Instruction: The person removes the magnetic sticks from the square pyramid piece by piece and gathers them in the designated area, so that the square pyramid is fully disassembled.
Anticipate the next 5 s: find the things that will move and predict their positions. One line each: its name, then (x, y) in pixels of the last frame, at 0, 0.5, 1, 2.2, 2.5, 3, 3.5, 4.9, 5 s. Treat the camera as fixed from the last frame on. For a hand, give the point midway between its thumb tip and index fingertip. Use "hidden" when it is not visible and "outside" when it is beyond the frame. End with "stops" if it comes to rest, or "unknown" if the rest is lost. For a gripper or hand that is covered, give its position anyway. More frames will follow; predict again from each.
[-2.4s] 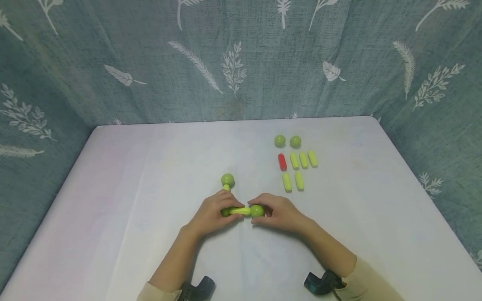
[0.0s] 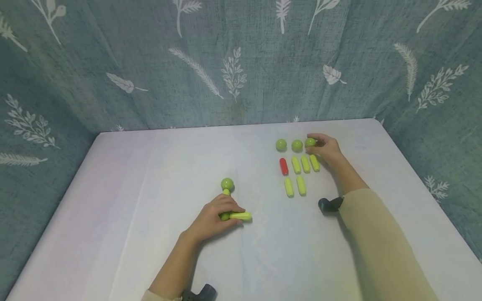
lime-green magnetic stick: (240, 217) (241, 216) (241, 216) (241, 216) (241, 217) (243, 217) (255, 212) (260, 218) (261, 216)
green magnetic ball: (225, 217) (225, 217) (225, 217) (226, 217) (225, 217) (226, 218) (238, 218) (239, 213) (239, 212)
right hand: (300, 142) (301, 140) (305, 140) (301, 144) (302, 141) (311, 142) (316, 162) (248, 219) (249, 216)

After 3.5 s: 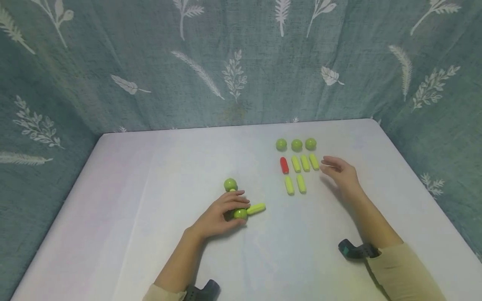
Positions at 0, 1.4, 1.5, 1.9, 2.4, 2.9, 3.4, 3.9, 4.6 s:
lime-green magnetic stick: (256, 209) (262, 215) (262, 212) (268, 198) (294, 194) (313, 183) stops
green magnetic ball: (240, 215) (241, 211) (241, 210) (244, 207) (243, 205) (245, 202) stops
green magnetic ball: (230, 185) (227, 184) (225, 183) (223, 184) (216, 188) hidden hidden hidden hidden
left hand: (241, 214) (239, 213) (239, 211) (237, 208) (233, 200) stops
right hand: (316, 160) (250, 216) (251, 214) (258, 199) (285, 188) (305, 176) (303, 178) (302, 184) (300, 182)

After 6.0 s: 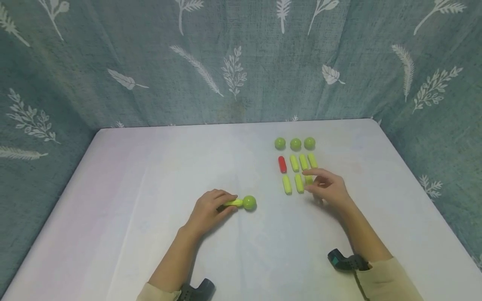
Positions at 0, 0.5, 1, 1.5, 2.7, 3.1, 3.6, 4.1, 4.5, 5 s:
green magnetic ball: (249, 203) (258, 209) (263, 215) (263, 216) (270, 206) (296, 182) (324, 150) (326, 143) stops
lime-green magnetic stick: (235, 203) (241, 210) (245, 214) (246, 214) (241, 209) stops
left hand: (231, 204) (236, 210) (239, 215) (240, 216) (236, 211) stops
right hand: (297, 179) (261, 207) (252, 217) (253, 218) (263, 207) (289, 181) (318, 150) (319, 140) (315, 141) (316, 138)

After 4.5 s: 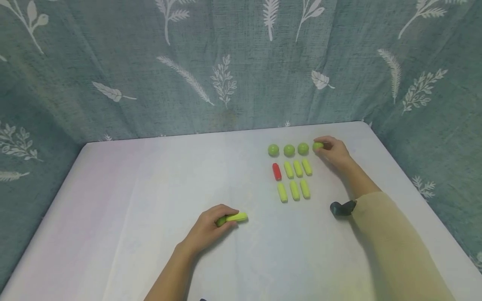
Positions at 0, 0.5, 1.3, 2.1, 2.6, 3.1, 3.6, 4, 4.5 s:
lime-green magnetic stick: (237, 217) (237, 218) (237, 218) (244, 244) (249, 239) (255, 234) (276, 231) (300, 228) (318, 206)
green magnetic ball: (221, 221) (221, 221) (219, 217) (225, 238) (230, 236) (222, 233) stops
left hand: (232, 219) (232, 220) (221, 217) (224, 240) (228, 239) (221, 237) stops
right hand: (308, 146) (308, 142) (326, 158) (278, 208) (234, 241) (239, 235) (260, 231) (285, 231) (310, 206)

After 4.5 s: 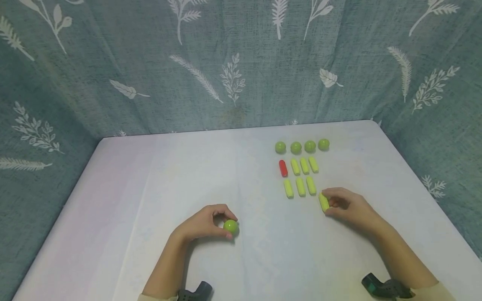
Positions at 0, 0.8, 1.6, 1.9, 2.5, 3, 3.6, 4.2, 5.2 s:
lime-green magnetic stick: (324, 202) (322, 190) (321, 185) stops
green magnetic ball: (231, 227) (231, 226) (231, 226) (231, 225) (232, 226) (231, 226) (231, 226) (231, 225) (243, 198)
left hand: (229, 229) (230, 228) (229, 227) (229, 227) (230, 227) (230, 227) (230, 226) (229, 226) (242, 198)
right hand: (316, 203) (309, 186) (311, 184) (313, 182) (308, 180) (308, 183) (311, 186) (310, 183) (303, 183)

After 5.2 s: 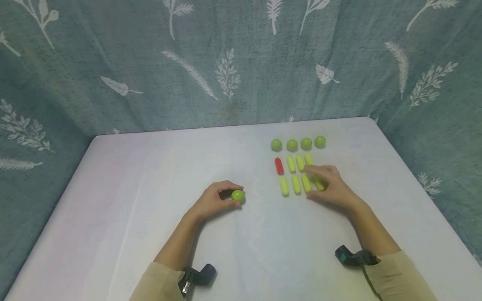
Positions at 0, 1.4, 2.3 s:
green magnetic ball: (238, 196) (258, 146) (258, 146)
left hand: (237, 197) (255, 144) (231, 155)
right hand: (298, 181) (305, 182) (312, 177)

